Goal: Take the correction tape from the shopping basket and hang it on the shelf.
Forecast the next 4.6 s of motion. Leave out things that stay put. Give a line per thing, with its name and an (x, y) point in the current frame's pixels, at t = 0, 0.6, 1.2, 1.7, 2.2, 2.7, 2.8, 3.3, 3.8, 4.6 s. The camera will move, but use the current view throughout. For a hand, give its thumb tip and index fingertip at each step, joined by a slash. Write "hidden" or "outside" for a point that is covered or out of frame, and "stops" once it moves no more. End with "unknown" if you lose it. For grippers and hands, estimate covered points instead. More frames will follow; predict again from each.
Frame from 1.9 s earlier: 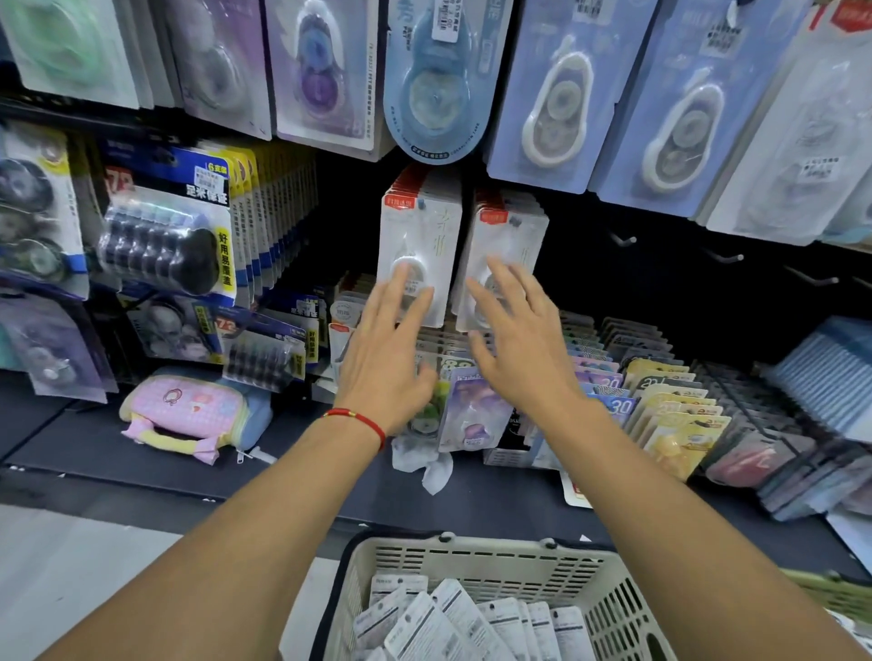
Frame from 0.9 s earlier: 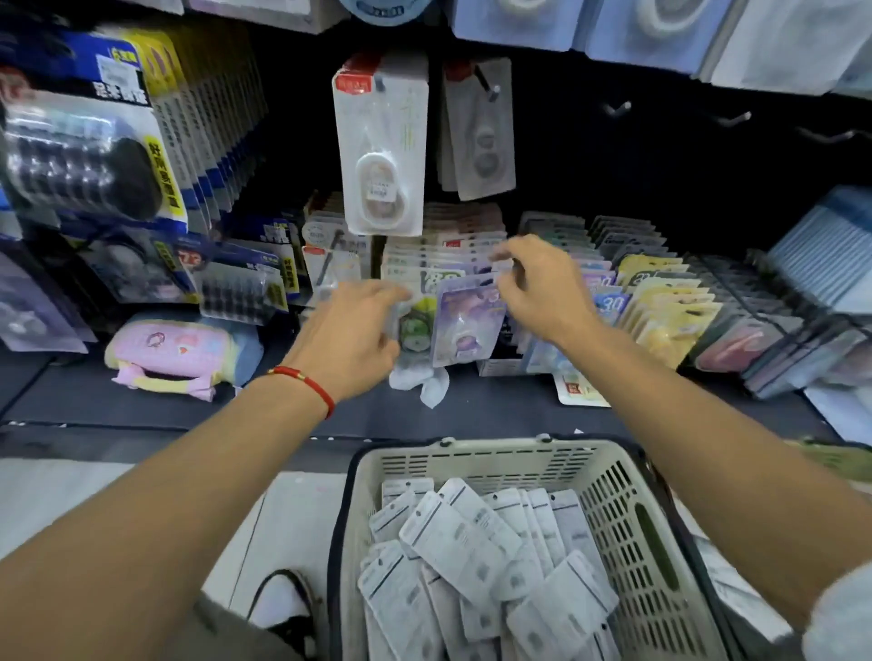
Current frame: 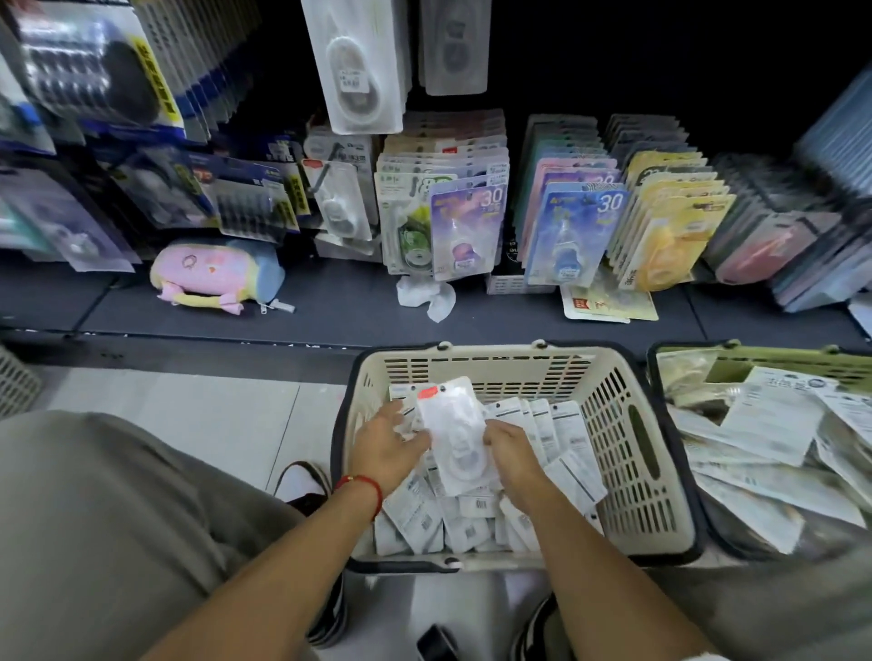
white correction tape pack: (456, 433) (406, 432) (445, 433) (445, 433) (454, 417) (422, 427) (420, 430) (427, 406) (391, 274) (330, 97)
white correction tape pack: hidden hidden (529, 512) (536, 491) (483, 407) (438, 432) (436, 435) (441, 411) (412, 273) (341, 93)
white correction tape pack: hidden hidden hidden hidden hidden (497, 440) (496, 446) (471, 405) (453, 273) (468, 42)
left hand: (427, 433)/(417, 406) (384, 429)/(394, 405) (463, 449)/(441, 415) (453, 453)/(443, 416) (478, 441)/(458, 397) (446, 461)/(421, 413) (442, 462)/(418, 417) (461, 431)/(434, 394) (432, 295)/(408, 255) (357, 131)/(311, 59)
right hand: (483, 439)/(468, 443) (481, 453)/(488, 434) (533, 445)/(541, 438) (553, 468)/(559, 458) (481, 388)/(481, 381) (501, 452)/(524, 437) (497, 459)/(520, 439) (473, 414)/(479, 401) (435, 269)/(455, 257) (478, 37)/(478, 32)

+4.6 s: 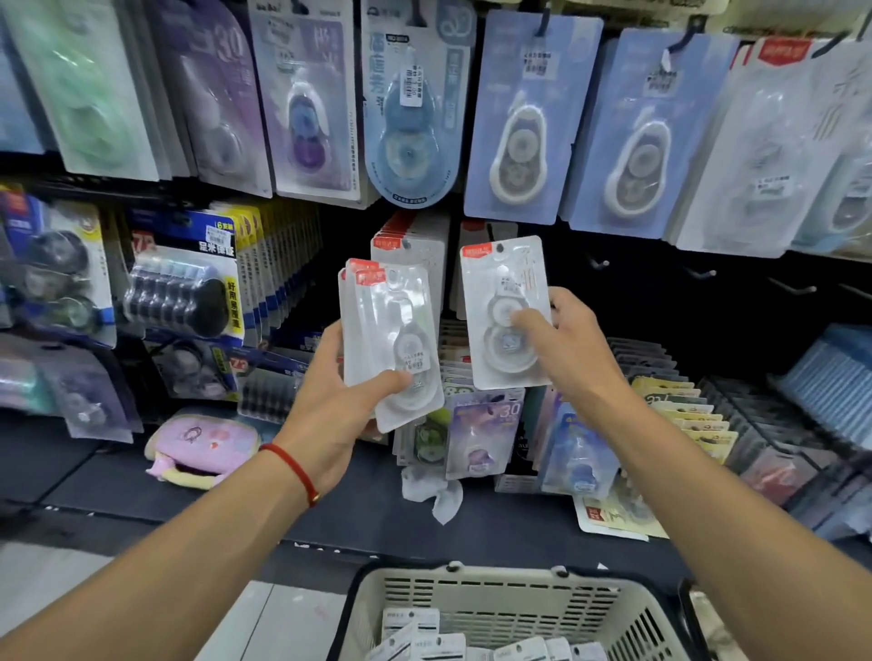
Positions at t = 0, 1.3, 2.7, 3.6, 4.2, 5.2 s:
white correction tape pack: (388, 343) (383, 339) (435, 343) (485, 297) (481, 277) (483, 295)
white correction tape pack: (401, 346) (392, 338) (497, 287) hidden hidden hidden
left hand: (410, 376)/(378, 316) (406, 366)/(374, 317) (429, 381)/(406, 333) (407, 388)/(417, 326) (405, 405)/(423, 333) outside/(370, 633)
right hand: (516, 312)/(515, 306) (502, 322)/(526, 310) (466, 351)/(471, 348) (495, 354)/(508, 314) (484, 350)/(471, 301) outside

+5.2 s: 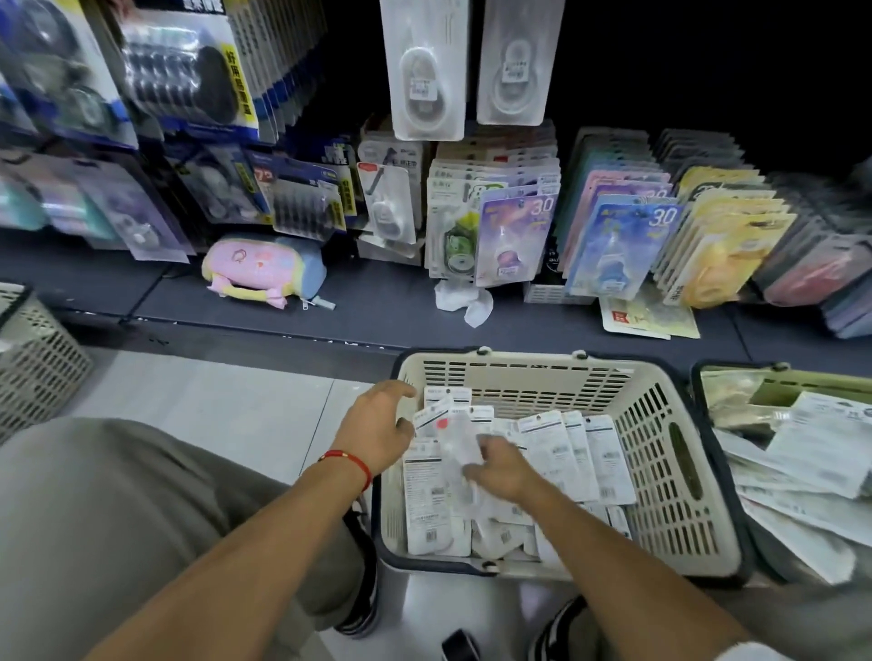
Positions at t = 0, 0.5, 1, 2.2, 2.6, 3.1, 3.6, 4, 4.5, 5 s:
white correction tape pack: (461, 457) (423, 408) (419, 396) (452, 424) (460, 390) (449, 224) (407, 126) (391, 105) (414, 128) (421, 113)
white correction tape pack: hidden hidden (528, 475) (467, 426) (474, 390) (463, 224) (432, 122) (425, 93) (448, 116) (499, 72)
white correction tape pack: hidden hidden hidden (542, 431) (499, 384) (528, 208) (534, 51) (529, 61) (522, 16) (522, 16)
left hand: (402, 422)/(412, 391) (429, 420)/(415, 396) (422, 402)/(410, 384) (480, 431)/(446, 407) (495, 399)/(462, 369) (483, 227)/(472, 195) (441, 120)/(399, 100) (436, 101)/(383, 75) (450, 113)/(426, 86) (457, 141)/(424, 97)
right hand: (466, 472)/(460, 455) (475, 451)/(501, 438) (534, 473)/(549, 451) (536, 445)/(545, 435) (499, 356)/(485, 356) (503, 195)/(542, 188) (529, 35)/(557, 10) (526, 39)/(556, 17) (440, 142)/(457, 120) (506, 103)/(509, 83)

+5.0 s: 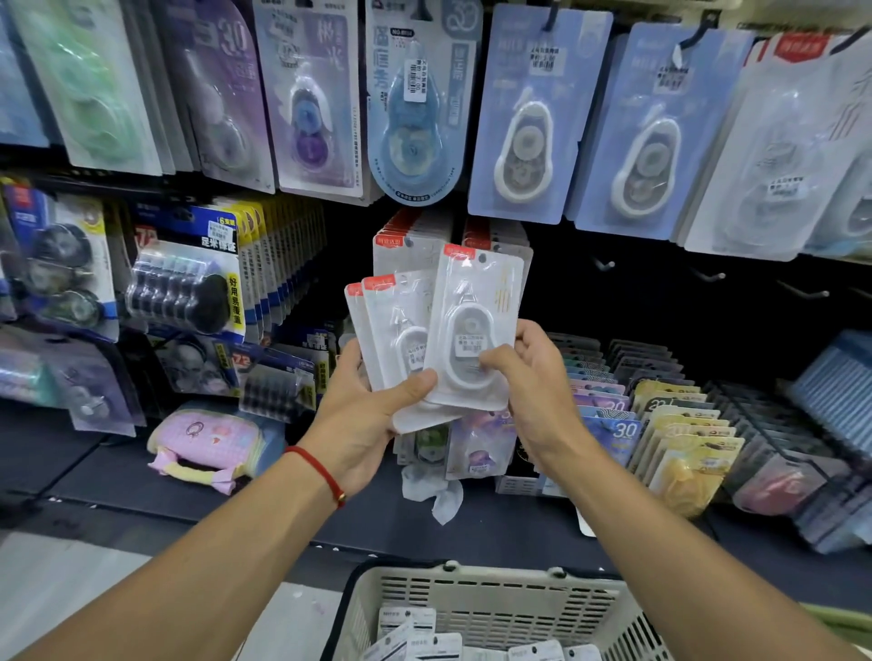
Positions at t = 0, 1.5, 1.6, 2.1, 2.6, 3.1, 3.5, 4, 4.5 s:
beige shopping basket: (501, 617) (501, 617) (501, 617) (501, 617) (501, 617) (501, 617) (501, 617) outside outside
white correction tape pack: (402, 350) (385, 341) (381, 342) (385, 344) (488, 318) (490, 304) (482, 351) stops
white correction tape pack: (473, 327) (496, 318) (493, 316) (488, 295) hidden hidden hidden hidden hidden
left hand: (434, 384)/(405, 335) (403, 375)/(382, 334) (395, 376)/(378, 336) (399, 378)/(367, 333) (458, 386)/(436, 318) (434, 384)/(432, 320) (421, 430)/(432, 372) outside/(414, 612) outside/(357, 598)
right hand: (479, 356)/(481, 332) (504, 318)/(517, 312) (492, 333)/(519, 318) (481, 370)/(474, 317) (491, 329)/(502, 322) (484, 360)/(499, 312) (513, 394)/(498, 354) outside/(694, 652) outside/(675, 636)

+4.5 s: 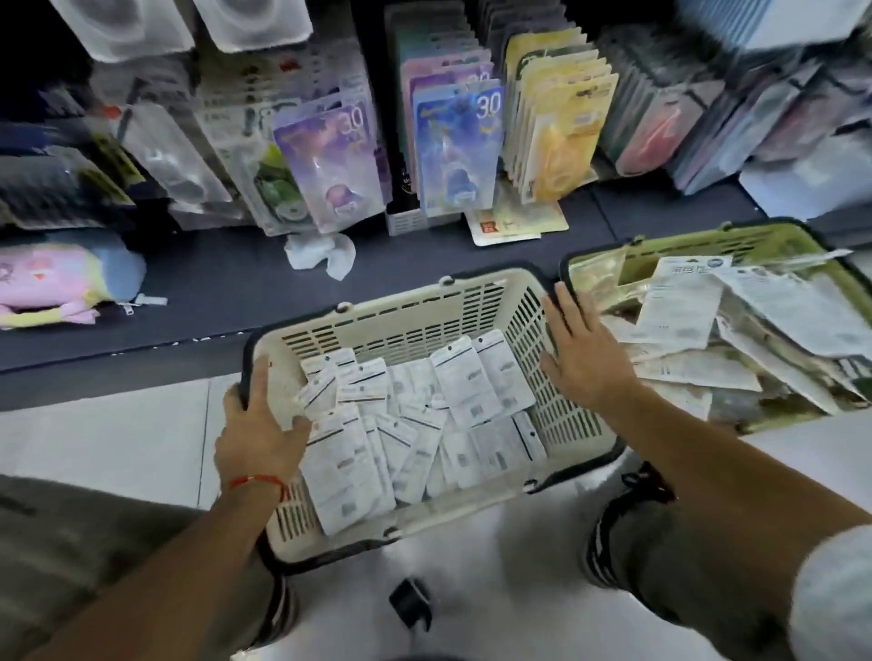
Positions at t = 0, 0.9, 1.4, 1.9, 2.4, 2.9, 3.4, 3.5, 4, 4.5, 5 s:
beige shopping basket: (429, 416) (568, 370) (576, 351) (499, 278) stops
white correction tape pack: hidden (450, 434) (442, 434) (436, 348) (401, 375) (440, 357) (409, 376) (403, 375) (432, 338) (433, 231) (327, 20)
white correction tape pack: hidden hidden hidden hidden hidden hidden (468, 426) (466, 427) (475, 379) (509, 244) (420, 62)
white correction tape pack: hidden hidden hidden (472, 442) (449, 443) (460, 359) (438, 368) (433, 369) (453, 345) (461, 233) outside
white correction tape pack: hidden hidden hidden hidden (408, 395) (407, 395) (406, 395) (400, 396) (420, 357) (409, 269) (323, 88)
left hand: (302, 414)/(258, 360) (391, 375)/(353, 329) (397, 370)/(354, 328) (460, 342)/(429, 337) (428, 393)/(383, 362) (449, 345)/(420, 331) (438, 386)/(394, 350) (432, 387)/(386, 355) (448, 376)/(415, 312) (450, 273)/(422, 195) (395, 21)/outside
right hand: (542, 349)/(552, 296) (535, 360)/(529, 331) (431, 438)/(444, 415) (460, 328)/(435, 336) (450, 433)/(458, 418) (463, 346)/(454, 346) (488, 400)/(488, 387) (486, 417)/(487, 398) (491, 348)/(477, 345) (474, 164)/(497, 166) (418, 28)/outside

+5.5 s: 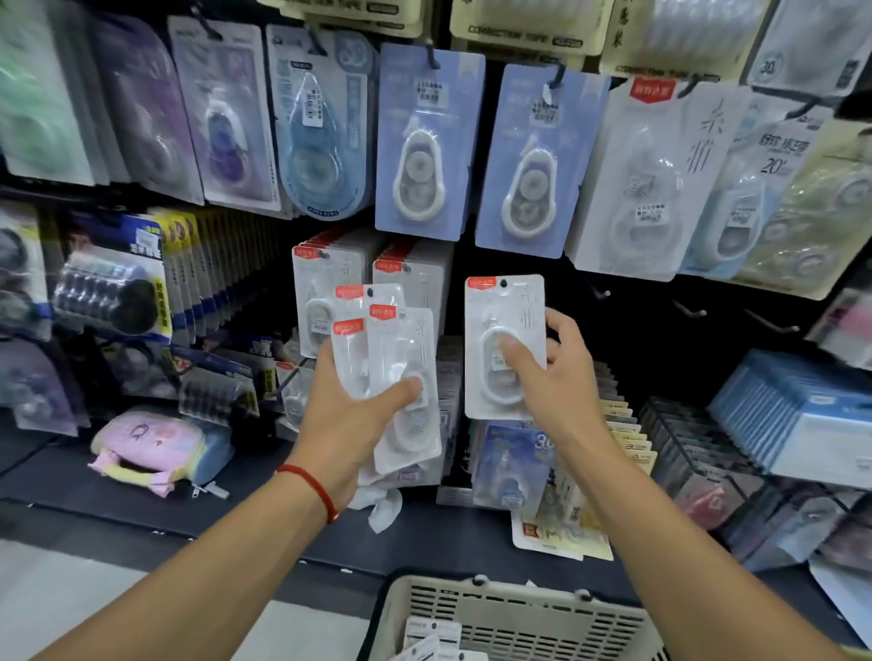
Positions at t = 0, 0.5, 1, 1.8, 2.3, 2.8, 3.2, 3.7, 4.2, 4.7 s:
white correction tape pack: (365, 357) (355, 354) (363, 357) (366, 351) (386, 366) (391, 355) (395, 348) (493, 345) (498, 343) (492, 302)
white correction tape pack: (504, 346) (503, 340) (497, 319) hidden hidden hidden hidden hidden hidden hidden
white correction tape pack: (403, 387) (398, 379) (414, 385) (510, 342) (496, 314) hidden hidden hidden hidden hidden
white correction tape pack: (356, 388) (346, 378) (358, 385) (397, 369) (420, 370) (508, 346) (503, 344) hidden hidden hidden
left hand: (418, 385)/(378, 331) (412, 376)/(369, 317) (426, 382)/(382, 331) (415, 369)/(377, 327) (439, 369)/(398, 336) (406, 382)/(389, 344) (406, 379)/(391, 338) (451, 398)/(439, 343) (449, 412)/(454, 355) (407, 407)/(417, 332)
right hand: (503, 333)/(530, 309) (508, 325)/(513, 308) (497, 352)/(525, 333) (510, 347)/(522, 334) (442, 388)/(445, 383) (519, 359)/(525, 361) (515, 350)/(524, 355) (493, 365)/(501, 360) (500, 358)/(507, 347) (472, 371)/(468, 324)

